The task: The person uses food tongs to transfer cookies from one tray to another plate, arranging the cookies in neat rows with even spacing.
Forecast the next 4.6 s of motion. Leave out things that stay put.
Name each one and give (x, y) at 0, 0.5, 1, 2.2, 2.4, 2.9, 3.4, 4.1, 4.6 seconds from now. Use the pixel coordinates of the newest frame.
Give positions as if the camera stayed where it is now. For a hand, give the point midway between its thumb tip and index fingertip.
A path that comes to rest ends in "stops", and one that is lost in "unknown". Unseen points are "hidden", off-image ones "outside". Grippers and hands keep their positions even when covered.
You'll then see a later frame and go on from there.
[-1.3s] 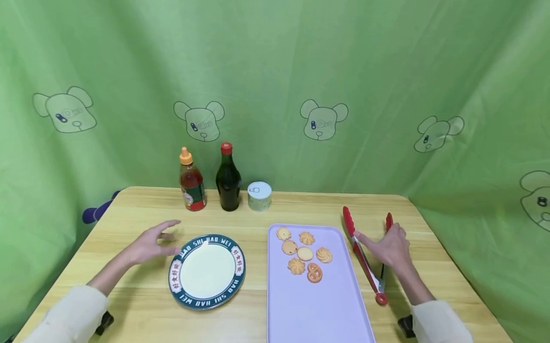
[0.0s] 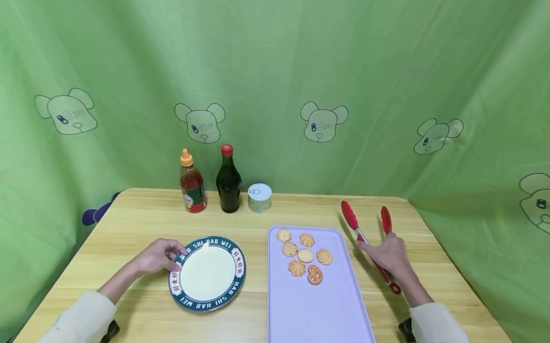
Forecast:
red and steel food tongs: (377, 244) (363, 238) (351, 248) (340, 253) (340, 252) (329, 244) (286, 242) (245, 254) (240, 257)
golden star-shaped cookie: (307, 240) (307, 240) (307, 240) (306, 238) (306, 238) (295, 230) (250, 232) (208, 250) (204, 254)
right hand: (383, 242) (373, 237) (362, 244) (351, 254) (352, 253) (340, 245) (297, 245) (254, 254) (250, 257)

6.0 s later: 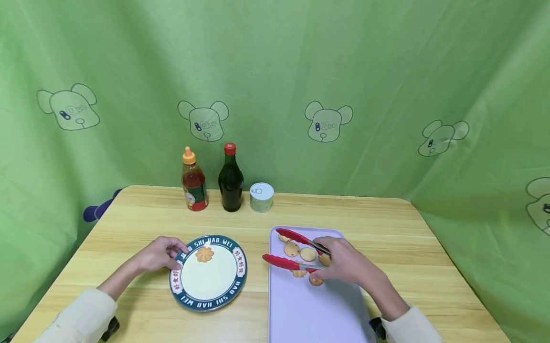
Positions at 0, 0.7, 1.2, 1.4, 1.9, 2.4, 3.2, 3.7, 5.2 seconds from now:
red and steel food tongs: (311, 259) (336, 276) (339, 280) (339, 280) (333, 271) (314, 257) (275, 250) (264, 255) (317, 259)
golden star-shaped cookie: (298, 272) (298, 272) (298, 267) (298, 267) (293, 259) (276, 246) (234, 244) (224, 252) (222, 255)
right hand: (324, 257) (347, 277) (350, 281) (351, 281) (346, 272) (328, 258) (283, 252) (273, 258) (330, 257)

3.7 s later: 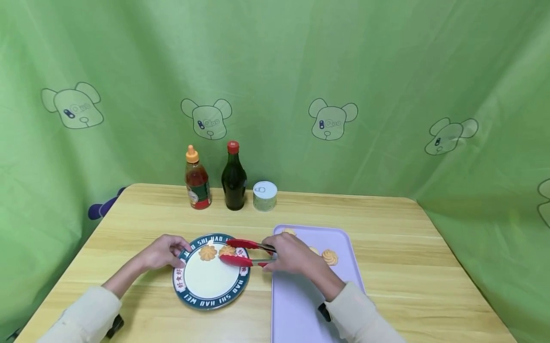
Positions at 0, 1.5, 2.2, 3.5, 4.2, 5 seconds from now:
red and steel food tongs: (267, 254) (321, 259) (331, 258) (295, 248) (248, 256) (230, 266)
round chocolate chip cookie: (294, 248) (294, 248) (295, 247) (256, 239) (207, 253) (192, 266)
right hand: (276, 258) (334, 258) (344, 258) (306, 250) (260, 256) (243, 267)

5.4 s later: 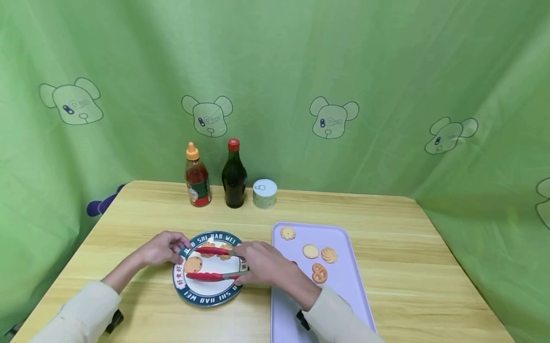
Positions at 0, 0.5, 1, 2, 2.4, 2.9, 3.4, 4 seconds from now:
red and steel food tongs: (235, 265) (261, 261) (303, 256) (321, 251) (321, 249) (321, 247) (318, 246) (283, 256)
pale scalloped cookie: (288, 232) (288, 232) (288, 232) (288, 232) (289, 232) (287, 229) (281, 228) (241, 243)
right hand: (247, 265) (276, 262) (314, 256) (333, 250) (331, 249) (331, 250) (328, 251) (295, 258)

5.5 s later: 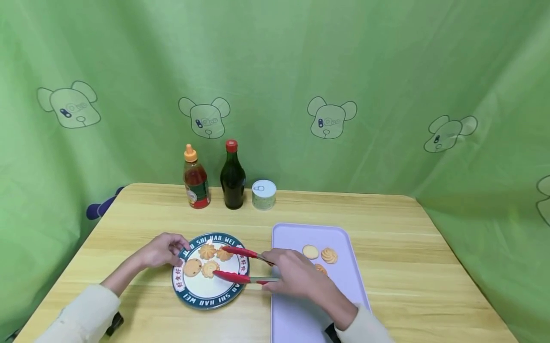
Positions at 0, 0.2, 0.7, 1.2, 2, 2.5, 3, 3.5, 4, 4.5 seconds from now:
red and steel food tongs: (262, 269) (278, 267) (315, 263) (338, 265) (345, 263) (339, 257) (314, 255) (287, 259) (268, 270) (267, 273)
plain pale round cookie: (310, 252) (310, 252) (310, 252) (310, 252) (310, 251) (304, 245) (277, 243) (249, 251) (232, 265) (229, 270)
right hand: (275, 270) (289, 267) (325, 264) (348, 263) (356, 264) (350, 258) (324, 256) (297, 260) (281, 270) (279, 273)

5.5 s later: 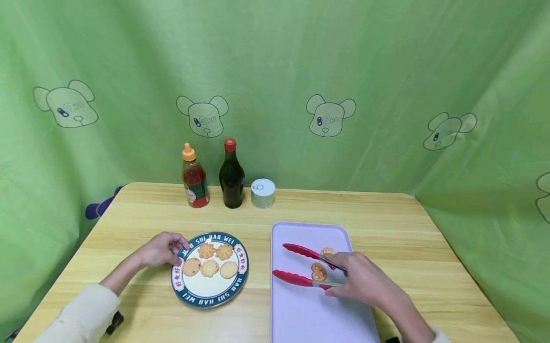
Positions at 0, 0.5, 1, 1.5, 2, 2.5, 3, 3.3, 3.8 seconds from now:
red and steel food tongs: (326, 274) (348, 283) (356, 288) (355, 286) (343, 278) (316, 267) (280, 261) (261, 263) (240, 274)
pretzel-shaped cookie: (319, 272) (319, 272) (319, 272) (319, 271) (306, 264) (279, 257) (244, 255) (227, 259) (206, 275)
right hand: (337, 273) (358, 282) (367, 288) (366, 286) (352, 278) (327, 267) (291, 262) (274, 264) (253, 274)

